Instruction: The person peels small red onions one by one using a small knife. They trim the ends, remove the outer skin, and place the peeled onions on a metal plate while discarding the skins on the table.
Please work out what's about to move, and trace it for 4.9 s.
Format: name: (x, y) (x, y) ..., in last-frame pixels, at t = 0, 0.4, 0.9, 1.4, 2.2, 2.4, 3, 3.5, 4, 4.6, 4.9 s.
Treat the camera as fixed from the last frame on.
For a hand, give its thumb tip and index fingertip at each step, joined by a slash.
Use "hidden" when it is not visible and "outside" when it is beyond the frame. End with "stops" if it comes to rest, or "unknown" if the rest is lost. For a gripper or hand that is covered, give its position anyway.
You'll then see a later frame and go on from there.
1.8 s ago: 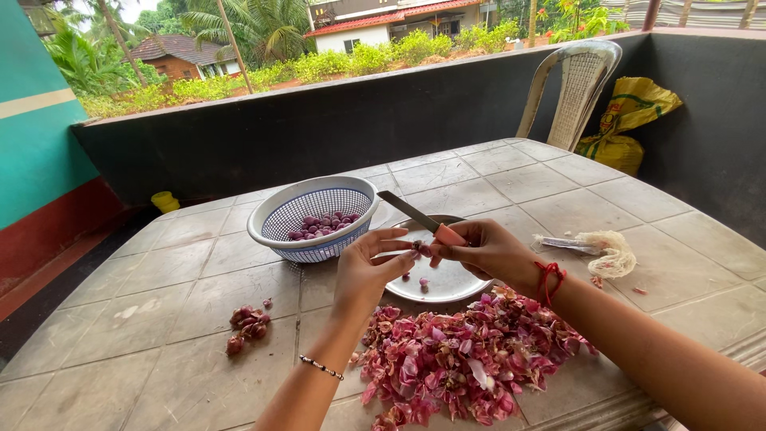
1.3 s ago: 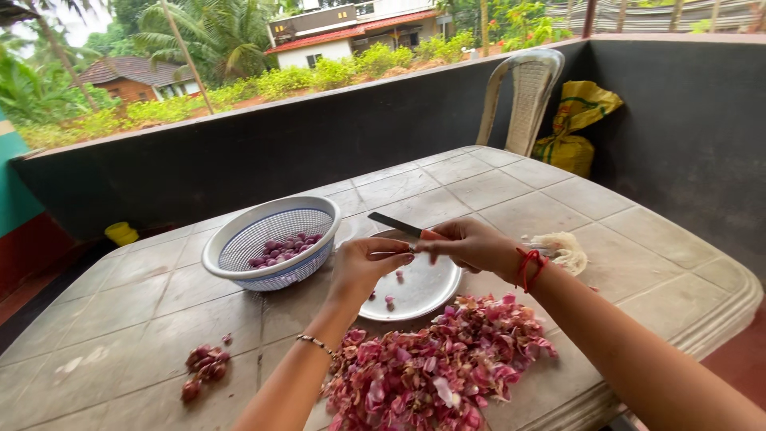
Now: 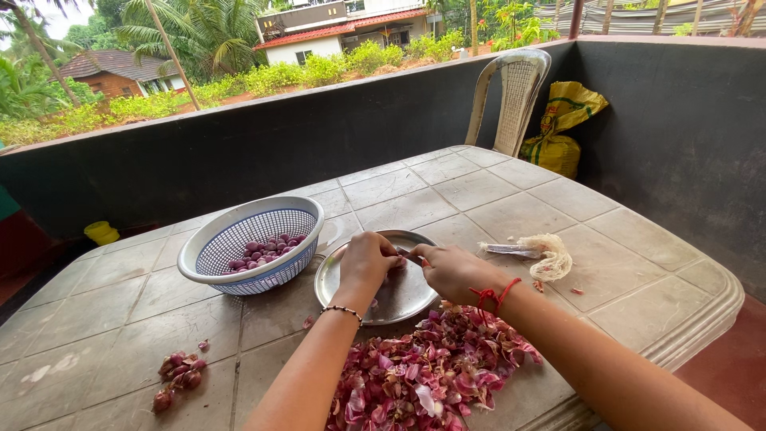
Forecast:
small knife with orange handle: (409, 255) (407, 253) (410, 257) (405, 261) (403, 237) (401, 238) (390, 255) (379, 266) (374, 240) (358, 257) (360, 251)
small red onion: (399, 259) (399, 259) (399, 260) (401, 259) (403, 255) (402, 258) (405, 287) (369, 288) (373, 289) (366, 281) (367, 281)
left hand: (404, 262)/(397, 257) (404, 264)/(394, 255) (400, 261)/(396, 254) (395, 257)/(391, 256) (394, 258)/(399, 252) (394, 257)/(401, 252) (399, 292)/(395, 279) (367, 296)/(368, 285) (372, 297)/(366, 279) (360, 292)/(359, 277) (359, 292)/(359, 275)
right hand: (431, 265)/(418, 250) (435, 265)/(415, 252) (429, 270)/(409, 256) (430, 275)/(406, 259) (409, 264)/(410, 249) (410, 264)/(412, 250) (422, 291)/(417, 281) (419, 308)/(402, 292) (396, 275)/(385, 266) (382, 289)/(374, 276) (382, 291)/(374, 276)

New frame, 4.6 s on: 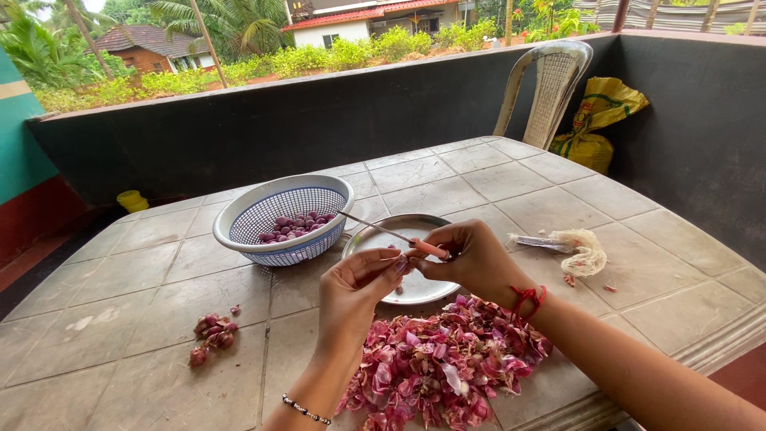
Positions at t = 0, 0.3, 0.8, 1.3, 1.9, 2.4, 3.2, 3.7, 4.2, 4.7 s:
left hand: (398, 270)/(398, 255) (397, 269)/(398, 253) (399, 266)/(396, 257) (396, 268)/(397, 259) (395, 263)/(395, 251) (398, 269)/(400, 258) (399, 267)/(394, 249) (401, 266)/(398, 247) (400, 264)/(395, 243) (398, 264)/(394, 240)
right hand: (419, 269)/(412, 256) (418, 271)/(411, 256) (419, 267)/(409, 253) (417, 277)/(410, 261) (417, 262)/(409, 247) (420, 272)/(412, 257) (413, 255)/(408, 247) (416, 248)/(411, 239) (414, 255)/(412, 245) (414, 257)/(408, 245)

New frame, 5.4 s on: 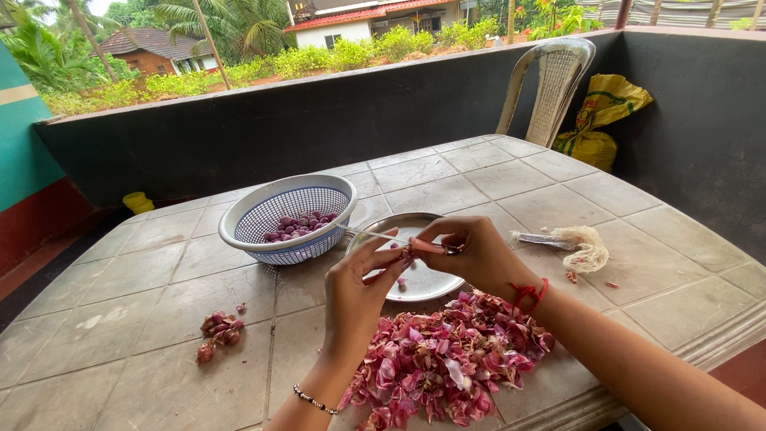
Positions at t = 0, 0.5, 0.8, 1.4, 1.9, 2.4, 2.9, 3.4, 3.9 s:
small knife with orange handle: (394, 239) (391, 246) (393, 241) (399, 231) (405, 223) (396, 232) (419, 209) (415, 218) (401, 235)
left hand: (404, 261)/(396, 231) (407, 265)/(400, 231) (408, 266)/(399, 229) (407, 261)/(392, 231) (401, 259)/(396, 234) (388, 258)/(388, 247) (391, 258)/(391, 252) (391, 259)/(391, 241) (404, 261)/(396, 234)
right hand: (420, 255)/(413, 245) (418, 257)/(419, 255) (422, 262)/(416, 249) (419, 255)/(413, 242) (426, 252)/(422, 237) (422, 264)/(413, 250) (448, 237)/(436, 244) (445, 245)/(434, 249) (422, 257)/(412, 245)

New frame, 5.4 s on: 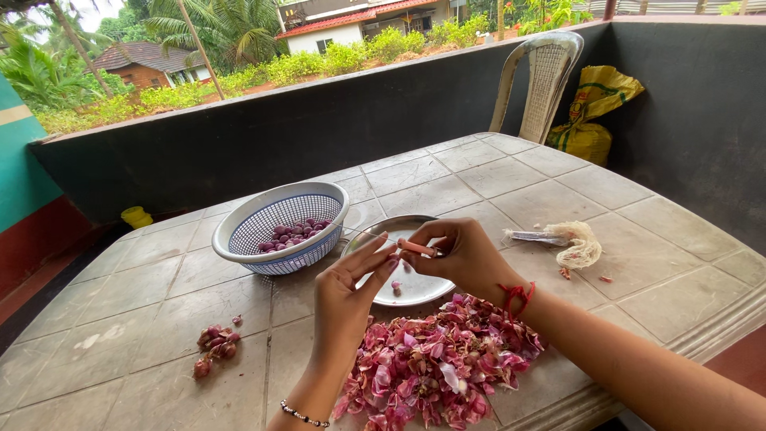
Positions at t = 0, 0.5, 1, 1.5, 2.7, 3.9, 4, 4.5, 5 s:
left hand: (393, 265)/(387, 236) (392, 268)/(384, 236) (392, 270)/(385, 232) (394, 273)/(384, 229) (395, 270)/(383, 233) (393, 263)/(373, 233) (392, 264)/(376, 234) (380, 260)/(383, 241) (370, 263)/(369, 253)

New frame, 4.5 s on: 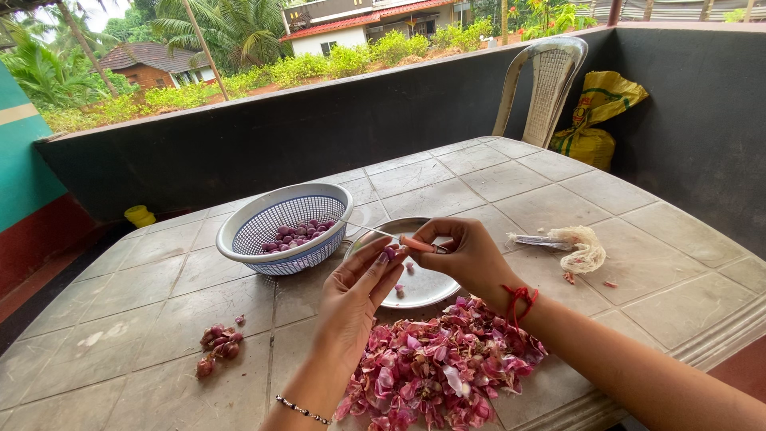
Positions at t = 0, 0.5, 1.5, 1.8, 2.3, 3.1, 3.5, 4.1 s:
small knife with orange handle: (389, 235) (402, 236) (375, 244) (380, 248) (372, 247) (371, 246) (364, 249) (364, 254)
small red onion: (391, 251) (387, 254) (352, 239) (367, 246) (367, 246) (347, 238) (359, 249) (362, 255)
left hand: (386, 261)/(388, 242) (375, 264)/(374, 254) (345, 252)/(344, 243) (357, 257)/(358, 245) (357, 256)/(364, 244) (335, 247)/(341, 235) (352, 256)/(361, 243) (352, 262)/(363, 251)
right hand: (414, 258)/(408, 243) (420, 261)/(416, 254) (402, 255)/(398, 260) (401, 265)/(402, 254) (400, 272)/(402, 253) (400, 272)/(401, 251) (398, 270)/(404, 255) (401, 269)/(394, 259)

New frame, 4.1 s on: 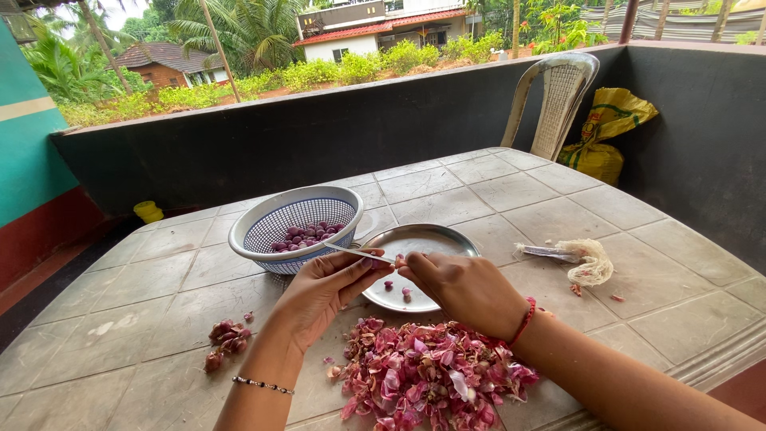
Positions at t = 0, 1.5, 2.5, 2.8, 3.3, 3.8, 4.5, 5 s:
small knife with orange handle: (375, 257) (381, 261) (415, 213) (420, 208) (419, 207) (426, 204) (425, 208) (417, 214)
small red onion: (372, 259) (358, 260) (406, 290) (410, 289) (407, 283) (411, 280) (402, 273) (404, 277)
left hand: (363, 264)/(373, 254) (344, 259)/(357, 250) (403, 297)/(386, 241) (406, 297)/(402, 249) (406, 290)/(401, 262) (410, 288)/(400, 250) (401, 283)/(391, 242) (407, 285)/(401, 254)
right hand: (411, 273)/(403, 264) (407, 272)/(411, 267) (415, 289)/(416, 278) (422, 279)/(426, 268) (416, 280)/(417, 270) (420, 277)/(416, 266) (437, 289)/(434, 274) (417, 282)/(412, 268)

